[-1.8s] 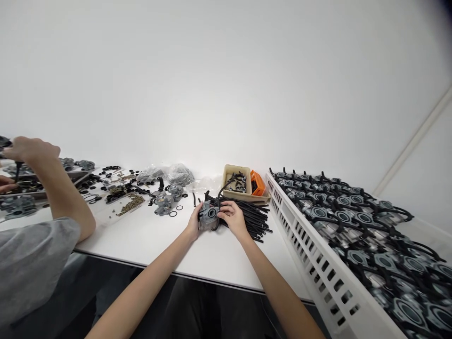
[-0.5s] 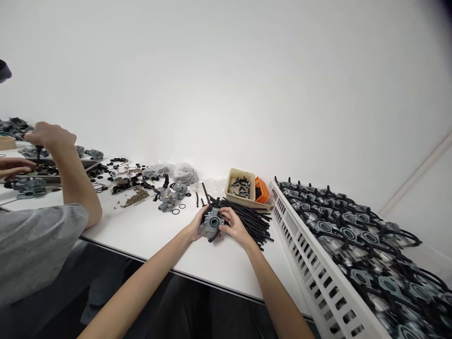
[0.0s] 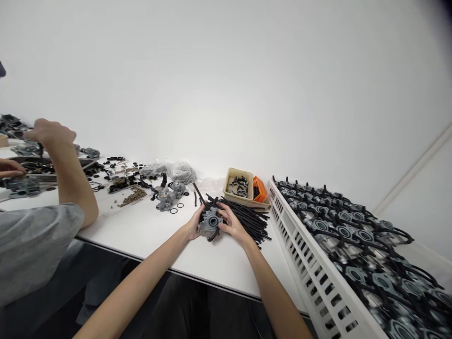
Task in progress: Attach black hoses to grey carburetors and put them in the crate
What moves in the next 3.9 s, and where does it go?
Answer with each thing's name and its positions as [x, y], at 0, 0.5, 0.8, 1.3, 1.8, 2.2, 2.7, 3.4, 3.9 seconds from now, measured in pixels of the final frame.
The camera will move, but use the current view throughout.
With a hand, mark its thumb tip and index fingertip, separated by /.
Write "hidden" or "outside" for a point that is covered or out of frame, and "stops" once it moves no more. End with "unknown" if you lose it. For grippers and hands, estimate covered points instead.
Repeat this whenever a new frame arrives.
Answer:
grey carburetor with black hoses: [210, 222] [210, 220] [212, 220] [203, 208] [203, 209] [205, 210] [206, 211] stops
left hand: [207, 202]/[220, 214] [207, 202]/[218, 214] [212, 208]/[218, 214] [207, 203]/[202, 200] [205, 203]/[199, 201] [206, 203]/[202, 203] [207, 204]/[204, 203] [210, 206]/[207, 204] [210, 206]/[209, 205]
right hand: [220, 225]/[216, 204] [221, 218]/[217, 202] [223, 214]/[220, 201] [228, 207]/[225, 205] [218, 217]/[212, 214] [221, 218]/[215, 217] [221, 217]/[216, 217] [215, 218]/[221, 202] [216, 219]/[216, 203]

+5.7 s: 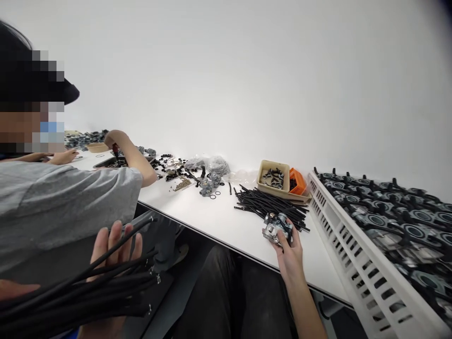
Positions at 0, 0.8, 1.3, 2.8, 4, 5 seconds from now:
grey carburetor with black hoses: [278, 229] [276, 232] [278, 232] outside hidden outside
bundle of black hoses: [92, 292] [222, 207] [278, 182] hidden hidden hidden
left hand: [122, 263]/[137, 230] [244, 216]/[233, 226] [271, 193]/[266, 191] [250, 204]/[250, 194] [250, 204]/[251, 194] [249, 204]/[247, 196]
right hand: [279, 229]/[288, 218] [278, 232]/[287, 222] [278, 234]/[289, 225] outside unknown

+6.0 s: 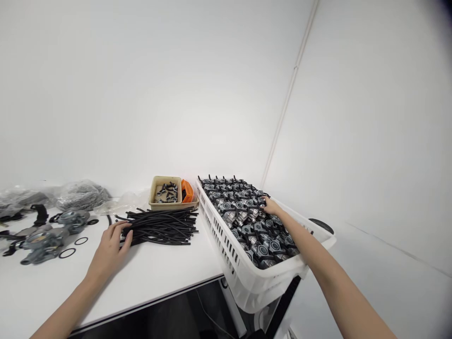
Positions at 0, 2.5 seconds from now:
right hand: [271, 219]/[271, 208] [266, 209]/[266, 202]

